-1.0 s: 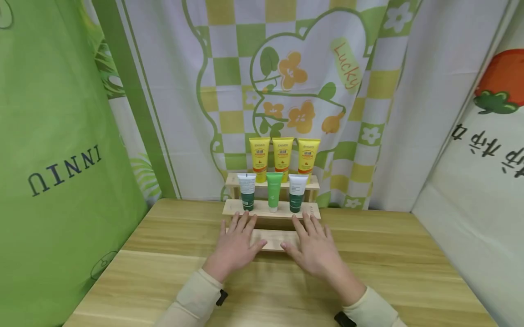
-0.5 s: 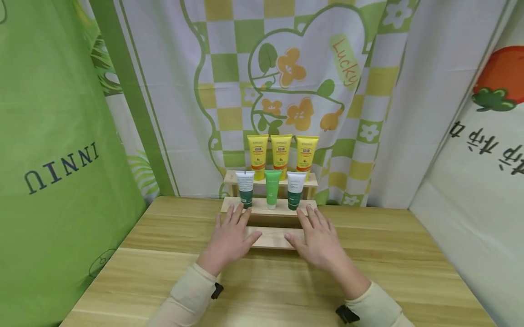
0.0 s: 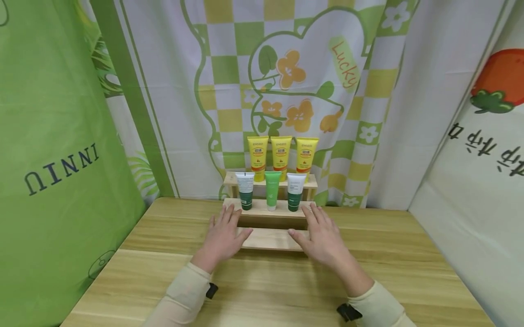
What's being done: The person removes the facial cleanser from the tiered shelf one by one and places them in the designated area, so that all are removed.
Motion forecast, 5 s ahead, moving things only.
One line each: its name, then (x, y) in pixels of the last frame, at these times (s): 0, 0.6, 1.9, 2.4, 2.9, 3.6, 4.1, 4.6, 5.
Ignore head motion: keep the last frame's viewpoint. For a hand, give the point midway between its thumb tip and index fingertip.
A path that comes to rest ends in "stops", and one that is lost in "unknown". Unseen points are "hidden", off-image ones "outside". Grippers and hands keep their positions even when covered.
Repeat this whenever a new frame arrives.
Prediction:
left hand: (250, 218) (242, 217) (238, 231) (238, 236) stops
right hand: (299, 216) (308, 203) (320, 170) (317, 161) (314, 154) (311, 155) (311, 155) (313, 155) (318, 153)

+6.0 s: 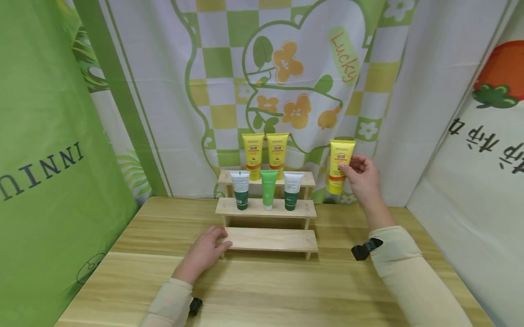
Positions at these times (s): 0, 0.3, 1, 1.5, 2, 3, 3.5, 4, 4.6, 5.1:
yellow facial cleanser tube: (339, 166) (353, 172) (378, 186) (393, 202) (399, 224) (400, 237) stops
right hand: (347, 161) (360, 167) (384, 180) (397, 193) (403, 214) (404, 226) (407, 227) (410, 215) (405, 205) (396, 196)

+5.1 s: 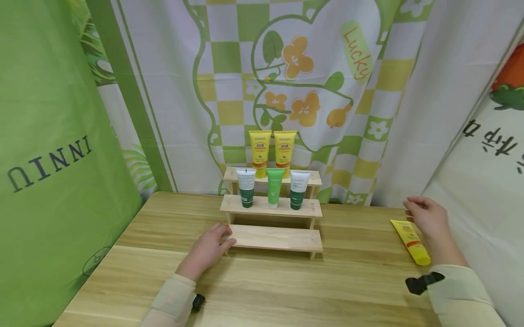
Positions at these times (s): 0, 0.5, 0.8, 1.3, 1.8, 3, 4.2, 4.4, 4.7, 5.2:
right hand: (405, 199) (393, 191) (387, 186) (370, 177) (353, 168) (325, 157) (299, 151) (297, 150) (295, 149) (291, 149)

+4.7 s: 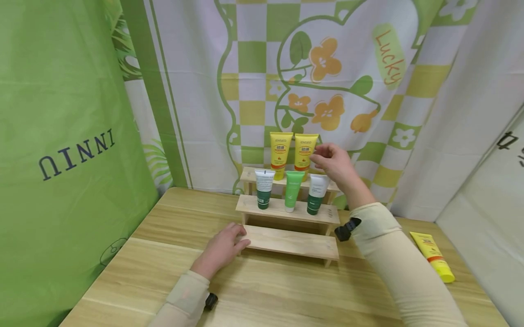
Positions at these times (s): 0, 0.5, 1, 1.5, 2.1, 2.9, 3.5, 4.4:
yellow facial cleanser tube: (304, 155) (304, 156) (303, 156) (305, 156) (308, 157) (314, 156) (323, 157) (341, 161)
right hand: (315, 152) (312, 152) (309, 153) (310, 154) (314, 154) (320, 153) (330, 153) (349, 154)

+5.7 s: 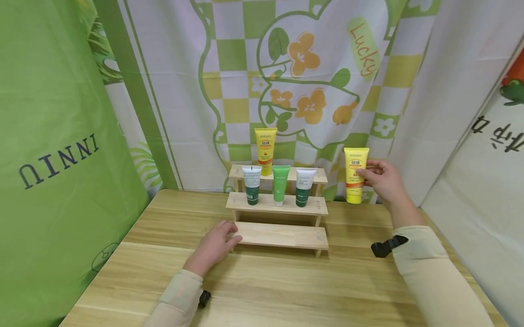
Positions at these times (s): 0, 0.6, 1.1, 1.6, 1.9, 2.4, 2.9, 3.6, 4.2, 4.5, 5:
yellow facial cleanser tube: (355, 174) (361, 191) (371, 200) (378, 208) (383, 213) (389, 218) (395, 222) (401, 228) (400, 232) (398, 235) (395, 237)
right hand: (361, 166) (368, 184) (375, 192) (382, 199) (384, 205) (389, 209) (393, 213) (397, 219) (401, 223) (404, 222) (402, 218)

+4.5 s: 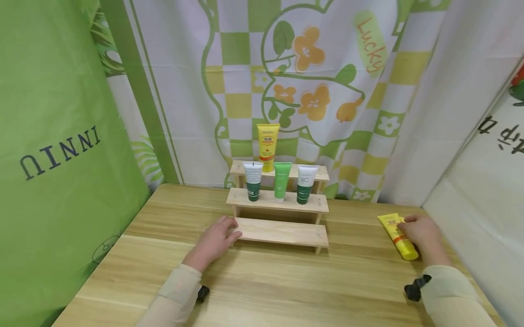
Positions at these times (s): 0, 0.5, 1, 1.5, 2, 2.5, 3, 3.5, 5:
yellow facial cleanser tube: (399, 236) (396, 238) (386, 235) stops
right hand: (405, 222) (403, 218) (394, 213) (384, 202) (373, 187) (361, 178) (348, 167) (331, 156) (295, 144)

